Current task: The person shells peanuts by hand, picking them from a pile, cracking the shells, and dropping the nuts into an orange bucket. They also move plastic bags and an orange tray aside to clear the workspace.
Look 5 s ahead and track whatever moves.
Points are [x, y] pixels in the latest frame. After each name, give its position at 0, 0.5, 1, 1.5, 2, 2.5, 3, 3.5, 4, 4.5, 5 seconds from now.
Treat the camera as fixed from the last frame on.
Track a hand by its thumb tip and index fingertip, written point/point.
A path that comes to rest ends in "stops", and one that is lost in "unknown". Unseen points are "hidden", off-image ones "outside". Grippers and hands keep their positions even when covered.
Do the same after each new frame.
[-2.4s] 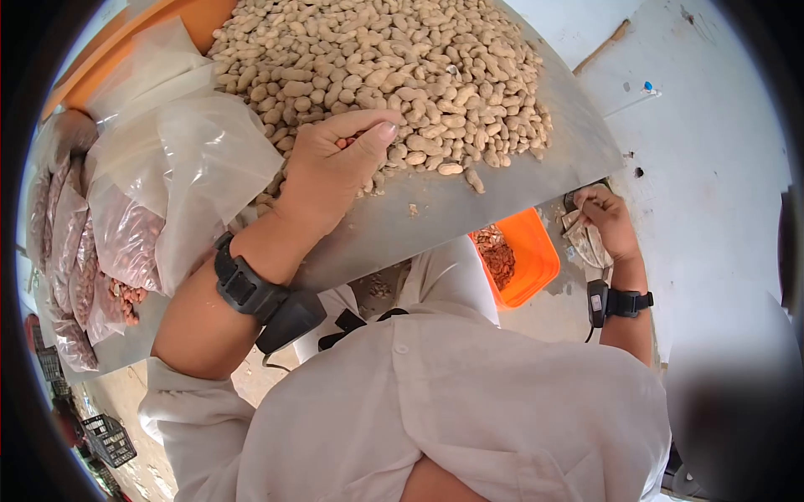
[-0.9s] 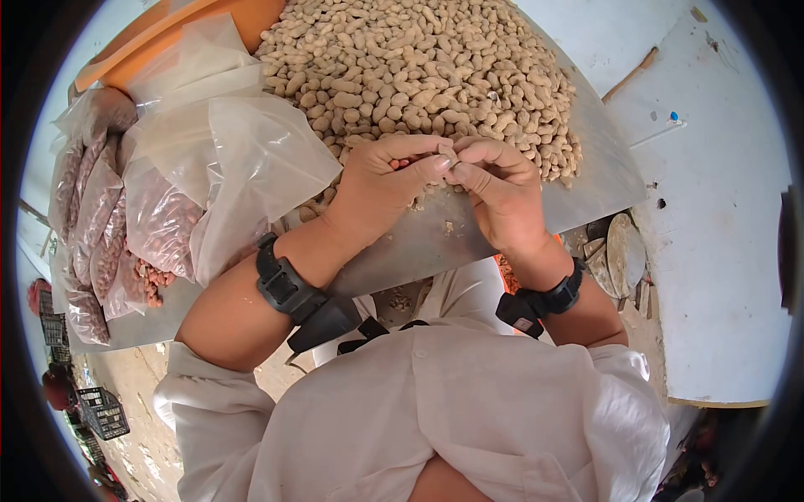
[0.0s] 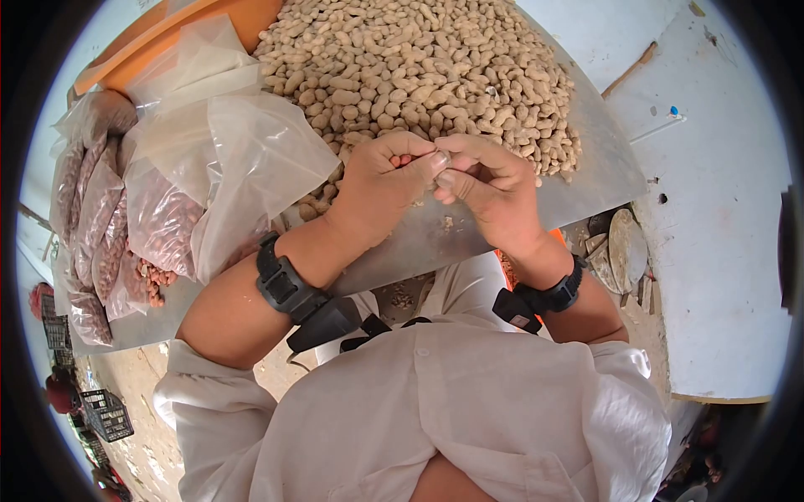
clear plastic bag of peanut kernels: [249, 181] [249, 181] [249, 181] [249, 181] [249, 181] [279, 239] [254, 207] [250, 213] [253, 186] stops
peanut pod: [441, 163] [439, 156] [420, 147] [468, 130] hidden hidden hidden hidden hidden hidden hidden
peanut pod: hidden hidden hidden hidden hidden hidden hidden hidden [496, 154] [491, 150] [481, 143]
left hand: [436, 154]/[444, 157] [423, 138]/[438, 142] [406, 129]/[426, 142] [391, 120]/[431, 130] [389, 109]/[425, 118] [438, 31]/[432, 78] [260, 150]/[243, 147] [259, 183]/[266, 174] [464, 207]/[486, 166] [488, 160]/[489, 151] [472, 160]/[469, 144]
right hand: [446, 175]/[438, 150] [465, 156]/[462, 141] [434, 169]/[427, 156] [489, 147]/[491, 126] [597, 270]/[597, 259] [559, 198]/[557, 188] [493, 171]/[489, 159] [480, 167]/[481, 162] [505, 162]/[497, 141] [505, 159]/[506, 137] [488, 147]/[480, 132]

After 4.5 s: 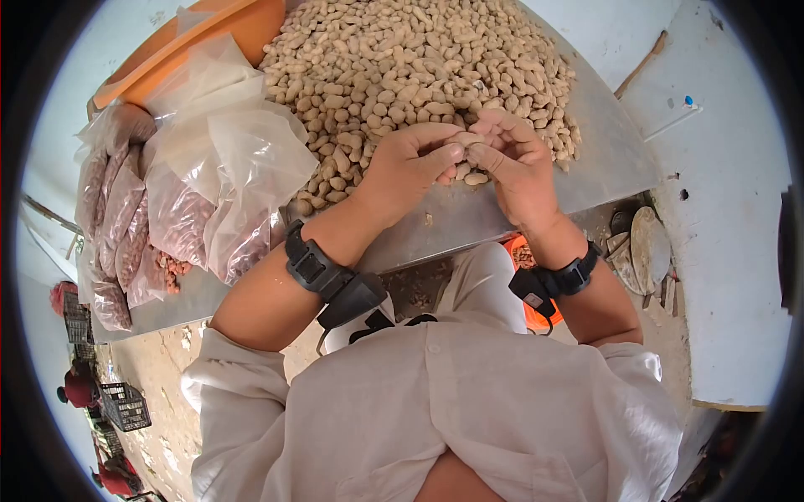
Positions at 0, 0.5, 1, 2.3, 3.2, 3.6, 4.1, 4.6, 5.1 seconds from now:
handful of red peanut kernels: hidden hidden hidden [403, 157] hidden hidden hidden [414, 169] [413, 168]
peanut pod: [465, 139] [456, 134] [452, 140] [498, 119] hidden hidden hidden hidden hidden
peanut pod: hidden hidden hidden hidden [458, 153] [457, 148] [452, 147] [434, 130] [422, 144]
left hand: [461, 149]/[467, 141] [448, 151]/[447, 136] [447, 150]/[448, 144] [404, 118]/[436, 130] [447, 152]/[457, 151] [450, 160]/[454, 149] [442, 157]/[447, 152] [422, 136]/[437, 146] [418, 140]/[429, 147]
right hand: [478, 146]/[477, 125] [461, 137]/[455, 123] [460, 135]/[453, 130] [516, 105]/[503, 99] [464, 165]/[460, 143] [464, 154]/[455, 138] [460, 151]/[454, 136] [450, 155]/[442, 138] [436, 165]/[422, 151]

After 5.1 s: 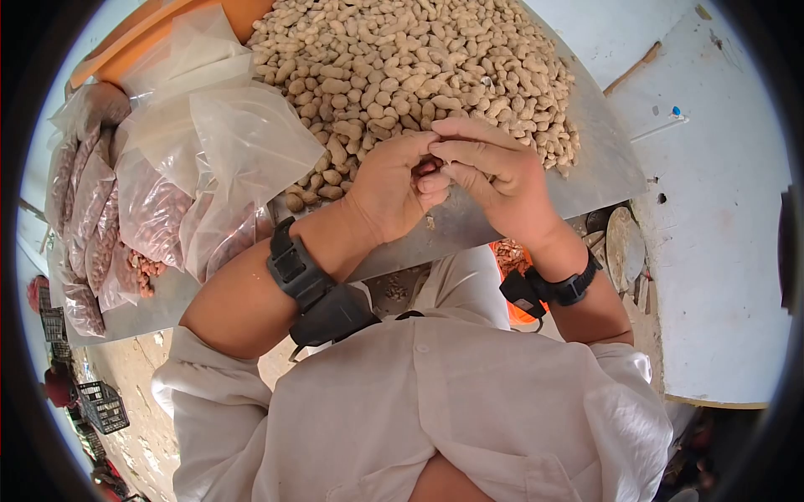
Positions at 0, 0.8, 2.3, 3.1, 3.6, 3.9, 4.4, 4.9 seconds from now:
peanut pod: [438, 142] [461, 133] hidden hidden hidden hidden hidden hidden
peanut pod: hidden hidden [491, 104] [464, 150] [459, 147] [462, 133] [424, 133] [470, 112]
left hand: [433, 137]/[445, 146] [444, 137]/[460, 141] [454, 137]/[466, 135] [464, 152]/[473, 141] [457, 147]/[463, 152] [452, 139]/[463, 144] [422, 121]/[439, 131] [416, 119]/[445, 117]
right hand: [453, 166]/[441, 151] [483, 144]/[478, 127] [498, 116]/[506, 107] [471, 166]/[468, 164] [464, 164]/[463, 163] [471, 150]/[458, 158] [439, 145]/[433, 127] [478, 124]/[453, 118]

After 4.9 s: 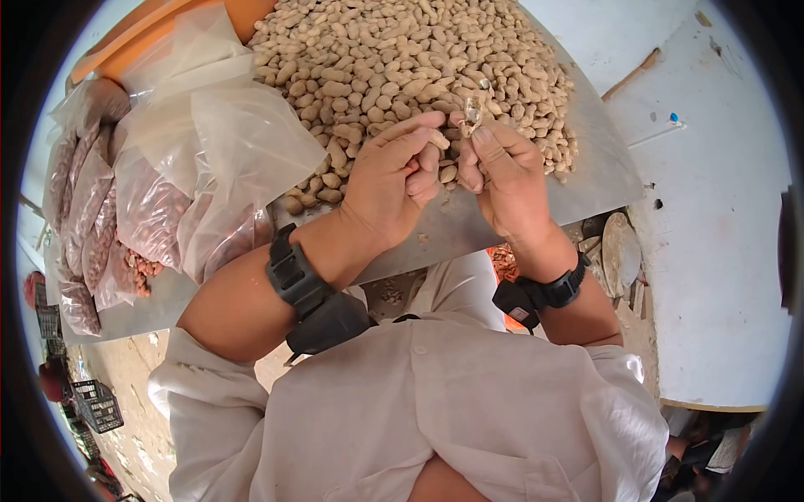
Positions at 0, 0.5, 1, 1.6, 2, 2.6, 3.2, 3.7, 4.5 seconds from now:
peanut pod: [471, 118] [458, 133] [442, 139] [519, 144] hidden hidden hidden hidden hidden
peanut pod: hidden hidden hidden hidden hidden [497, 105] [458, 144] [472, 179] [466, 165]
left hand: [417, 124]/[446, 122] [445, 138]/[451, 156] [430, 130]/[445, 145] [423, 123]/[451, 134] [423, 120]/[445, 142] [435, 131]/[453, 138] [450, 146]/[460, 136] [469, 177]/[473, 173] [460, 163]/[455, 173]
right hand: [479, 130]/[454, 123] [467, 147]/[450, 132] [454, 148]/[443, 127] [544, 120]/[515, 119] [491, 120]/[495, 121] [498, 110]/[495, 113] [475, 160]/[460, 150] [466, 188]/[459, 164] [459, 184]/[456, 145]

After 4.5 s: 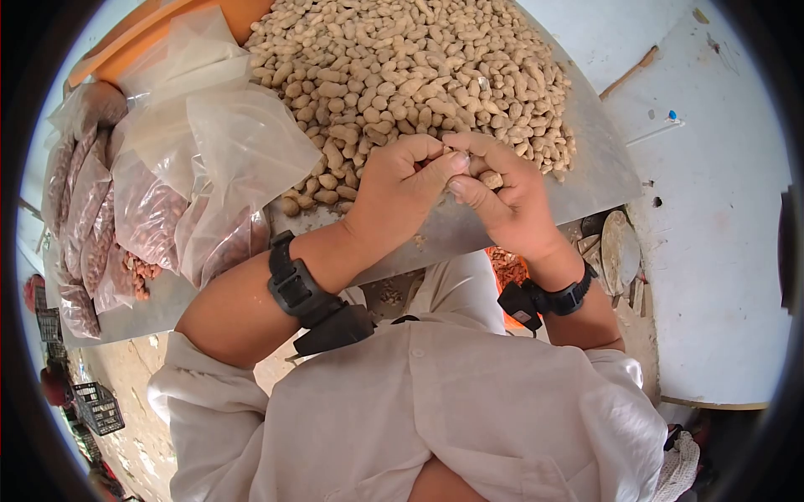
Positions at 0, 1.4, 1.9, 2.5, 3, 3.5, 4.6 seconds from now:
handful of red peanut kernels: [423, 163] [415, 166] hidden hidden hidden [405, 149] [398, 146]
peanut pod: [462, 164] [429, 139] [506, 128] hidden hidden hidden hidden
peanut pod: hidden hidden hidden hidden [443, 94] [443, 139] [448, 133]
left hand: [456, 163]/[452, 173] [410, 127]/[446, 132] [419, 124]/[441, 131] [412, 119]/[433, 126] [421, 122]/[432, 112] [443, 140]/[451, 129] [428, 131]/[446, 125]
right hand: [456, 184]/[452, 145] [450, 158]/[457, 124] [517, 125]/[507, 111] [459, 113]/[464, 105] [455, 107]/[459, 104] [451, 152]/[444, 143] [467, 135]/[449, 141]

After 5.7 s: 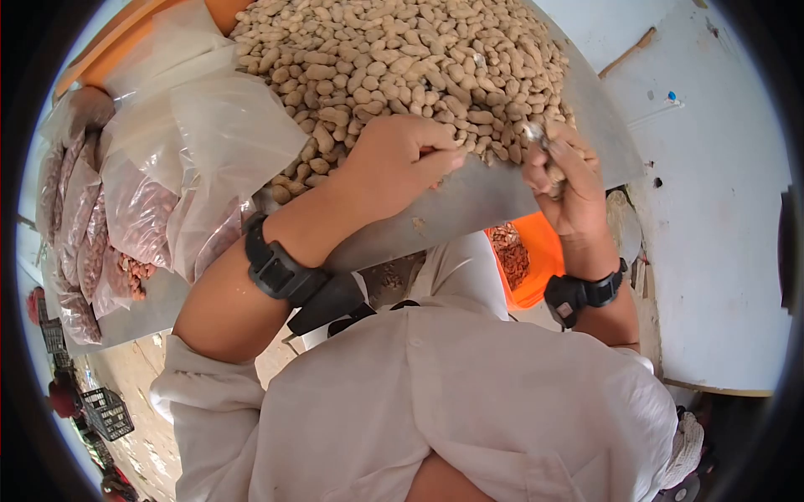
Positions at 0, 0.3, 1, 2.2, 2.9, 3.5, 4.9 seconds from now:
handful of red peanut kernels: hidden hidden [438, 161] [392, 122] [406, 135] [390, 125] [412, 140]
peanut pod: [535, 133] [582, 225] hidden hidden hidden hidden hidden
peanut pod: hidden hidden hidden [442, 110] [443, 126] [440, 113] hidden
left hand: [455, 159]/[450, 168] [433, 192]/[432, 182] [471, 172]/[457, 185] [434, 110]/[446, 104] [444, 127]/[444, 125] [424, 109]/[436, 97] [414, 98]/[423, 122]
right hand: [554, 143]/[545, 127] [590, 227]/[585, 222] [612, 158]/[612, 151] [453, 127]/[461, 115] [451, 140]/[444, 135] [463, 107]/[443, 112] [609, 225]/[611, 214]

